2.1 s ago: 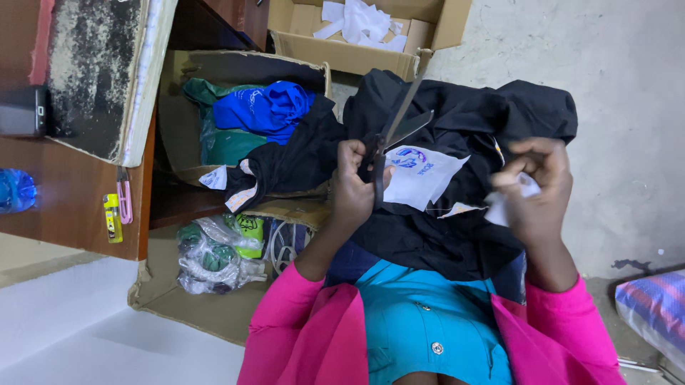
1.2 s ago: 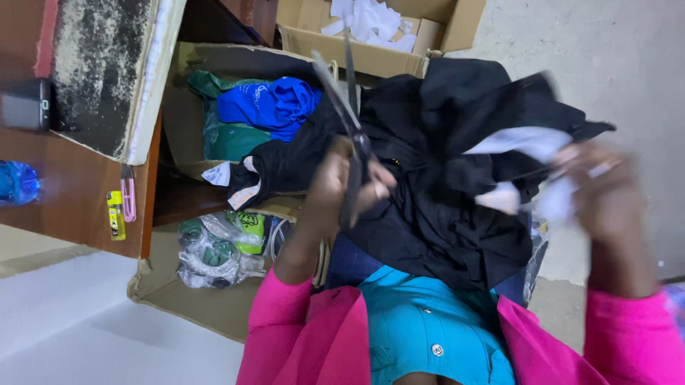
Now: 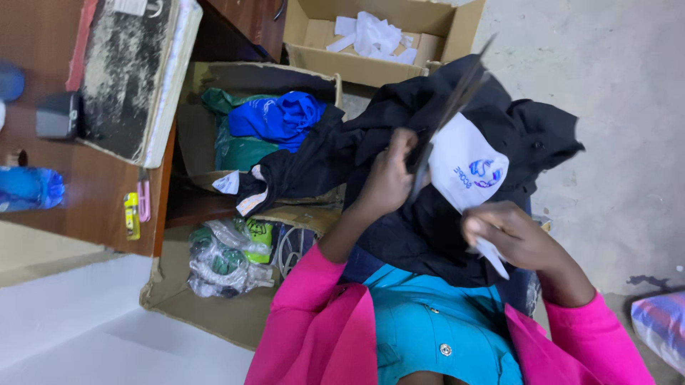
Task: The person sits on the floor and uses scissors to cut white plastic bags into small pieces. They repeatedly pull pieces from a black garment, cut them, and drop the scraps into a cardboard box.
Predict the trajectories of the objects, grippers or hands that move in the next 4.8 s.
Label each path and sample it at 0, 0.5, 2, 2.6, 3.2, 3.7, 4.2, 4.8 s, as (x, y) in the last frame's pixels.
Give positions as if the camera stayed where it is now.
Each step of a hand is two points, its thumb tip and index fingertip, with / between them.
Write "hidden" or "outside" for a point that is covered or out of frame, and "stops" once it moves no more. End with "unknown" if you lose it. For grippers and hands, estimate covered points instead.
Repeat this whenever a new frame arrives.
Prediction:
black-handled scissors: (430, 137) (407, 163) (441, 209) (402, 210) (414, 221) (425, 217) (457, 132) (164, 191)
black garment with blue logo: (471, 123) (474, 121) (467, 124) (466, 126) (462, 124) (463, 130) (454, 119) (267, 144)
small white backing scraps: (490, 255) (534, 219) (456, 229) (474, 218) (476, 228) (468, 240) (460, 246) (543, 203)
left hand: (431, 174)/(416, 151) (414, 201)/(402, 182) (434, 258)/(419, 236) (365, 226)/(365, 212) (391, 259)/(385, 237) (403, 253)/(396, 231) (456, 169)/(428, 133) (182, 180)/(158, 196)
right hand: (465, 222)/(472, 242) (451, 196)/(469, 204) (463, 208)/(460, 220) (491, 202)/(488, 197) (483, 211)/(480, 220) (472, 227)/(468, 225) (452, 231)/(462, 240) (544, 187)/(554, 191)

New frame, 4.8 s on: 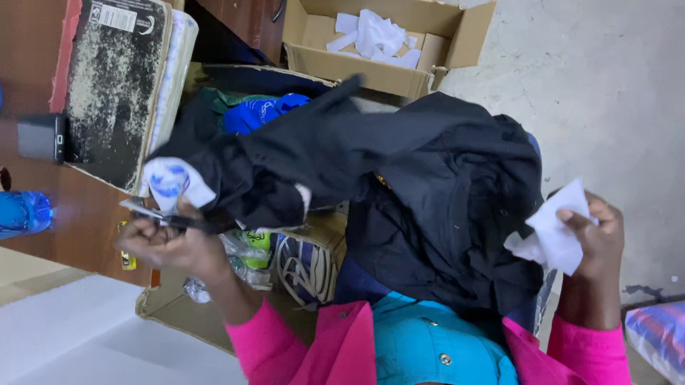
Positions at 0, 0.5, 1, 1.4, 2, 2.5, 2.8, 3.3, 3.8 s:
black-handled scissors: (166, 219) (245, 174) (274, 159) (314, 145) (441, 176) (524, 262) (430, 180) (374, 149) (370, 151)
black garment with blue logo: (273, 160) (305, 167) stops
black garment with yellow lettering: (449, 214) (449, 214) (449, 214) (449, 214) (463, 164) (469, 183) (483, 173) (460, 175) (455, 178)
small white backing scraps: (554, 230) (487, 89) (432, 57) (417, 56) stops
left hand: (185, 206)/(159, 226) (245, 205)/(233, 199) (287, 173)/(266, 176) (341, 173)/(337, 166) (463, 211)/(433, 185) (502, 316)/(515, 275) (453, 250)/(461, 211) (417, 188)/(399, 175) (421, 190)/(399, 168)
right hand: (561, 220)/(571, 225) (479, 61)/(480, 47) (457, 4)/(440, 21) (452, 33)/(451, 56) (460, 206)/(453, 194) (451, 201)/(452, 211) (453, 209)/(455, 210) (446, 242)/(447, 228) (536, 160)/(524, 177)

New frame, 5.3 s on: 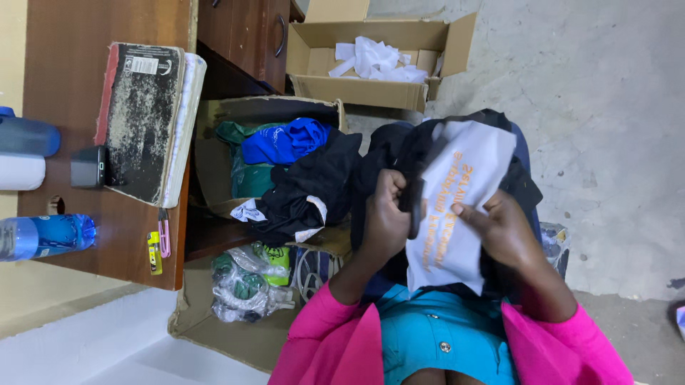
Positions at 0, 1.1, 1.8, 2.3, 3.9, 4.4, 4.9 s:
black-handled scissors: (418, 184) (400, 197) (242, 185) (403, 189) (474, 196) (498, 226) (422, 236)
long white backing strip: (455, 144) (447, 148) (341, 200) (430, 207) (533, 222) (502, 240) (556, 253)
left hand: (428, 209)/(405, 191) (420, 230)/(399, 221) (380, 215)/(377, 192) (426, 233)/(402, 206) (457, 229)/(446, 213) (484, 257)/(468, 232) (418, 270)/(401, 253)
right hand: (446, 216)/(444, 210) (422, 236)/(429, 225) (431, 219)/(440, 221) (457, 232)/(471, 221) (629, 285)/(617, 257) (513, 237)/(525, 260) (606, 244)/(622, 244)

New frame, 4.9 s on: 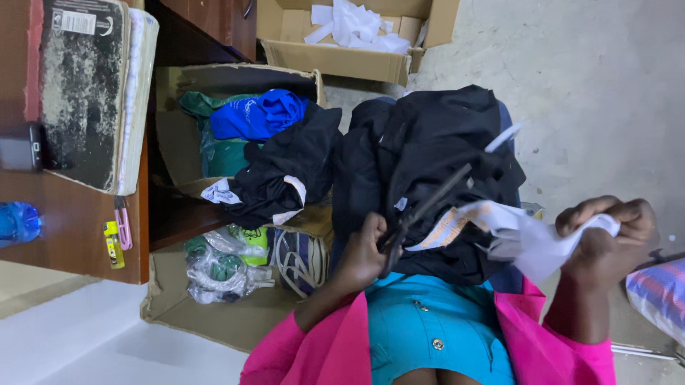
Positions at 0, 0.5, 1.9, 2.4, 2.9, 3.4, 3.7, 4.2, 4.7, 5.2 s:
black-handled scissors: (407, 222) (374, 181) (358, 195) (388, 200) (410, 221) (409, 229) (412, 222) (366, 204) (428, 236) (419, 250)
black garment with yellow lettering: (449, 171) (449, 165) (441, 166) (444, 167) (456, 150) stops
long white backing strip: (541, 241) (439, 227) (406, 244) (407, 223) (435, 258) (433, 263) (437, 263) (466, 261) (481, 255) (492, 257)
left hand: (402, 257)/(386, 240) (402, 237)/(387, 211) (391, 239)/(376, 219) (414, 244)/(395, 222) (399, 266)/(400, 230) (401, 286)/(403, 255) (411, 272)/(410, 242) (387, 237)/(378, 203) (420, 285)/(428, 248) (406, 295)/(419, 266)
right hand: (590, 233)/(606, 233) (483, 251)/(448, 222) (423, 260)/(430, 246) (424, 239)/(425, 242) (457, 180)/(450, 182) (455, 193)/(456, 203) (438, 209)/(439, 222) (493, 227)/(502, 207) (467, 214)/(480, 205) (516, 227)/(524, 216)

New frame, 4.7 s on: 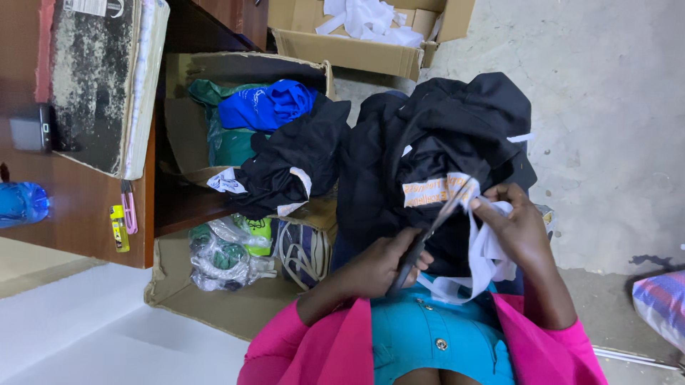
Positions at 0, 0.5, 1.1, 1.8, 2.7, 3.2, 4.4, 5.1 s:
black-handled scissors: (430, 230) (421, 243) (417, 264) (409, 203) (426, 195) (428, 224) (424, 241) (449, 125)
black garment with yellow lettering: (460, 144) (461, 144) (468, 152) (536, 120) (445, 162) (446, 156) (440, 156) (440, 146)
long white backing strip: (484, 251) (498, 253) (478, 263) (660, 97) (471, 224) (477, 249) (478, 255) (468, 256)
left hand: (420, 278)/(430, 242) (406, 288)/(420, 260) (395, 301)/(392, 285) (421, 260)/(431, 220) (424, 232)/(430, 196) (404, 266)/(417, 238) (392, 274)/(407, 245) (428, 157)/(422, 126)
right hand: (472, 210)/(485, 201) (521, 224)/(530, 214) (508, 216)/(537, 239) (668, 102)/outside (449, 251)/(468, 259) (465, 236)/(497, 231) (469, 257)/(470, 265) (449, 249)/(457, 262)

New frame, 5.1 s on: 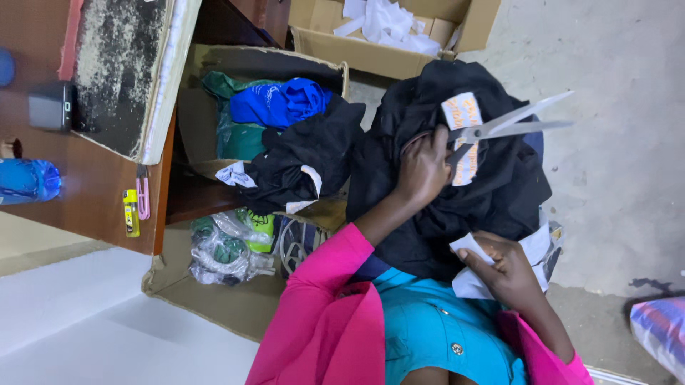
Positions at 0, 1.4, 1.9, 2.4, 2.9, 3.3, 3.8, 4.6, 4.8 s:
black-handled scissors: (471, 135) (412, 201) (402, 158) (375, 135) (373, 121) (445, 178) (433, 151) (374, 146) (389, 153)
black garment with yellow lettering: (460, 155) (414, 179) (420, 149) (445, 178) (458, 184) (482, 185) (468, 182) (468, 187) (457, 193)
long white backing strip: (476, 267) (451, 31) (424, 48) stops
left hand: (447, 166)/(445, 134) (418, 238)/(425, 210) (410, 213)/(416, 180) (416, 168)/(389, 140) (410, 177)/(397, 137) (460, 227)/(451, 198) (444, 196)/(414, 154) (419, 198)/(399, 166) (423, 196)/(394, 157)
right hand: (464, 258)/(471, 272) outside (436, 13)/(430, 36) (465, 168)/(463, 165) (520, 173)/(528, 201) (473, 159)/(465, 151) (413, 176)/(423, 181) (473, 185)/(473, 187) (410, 221)/(407, 202)

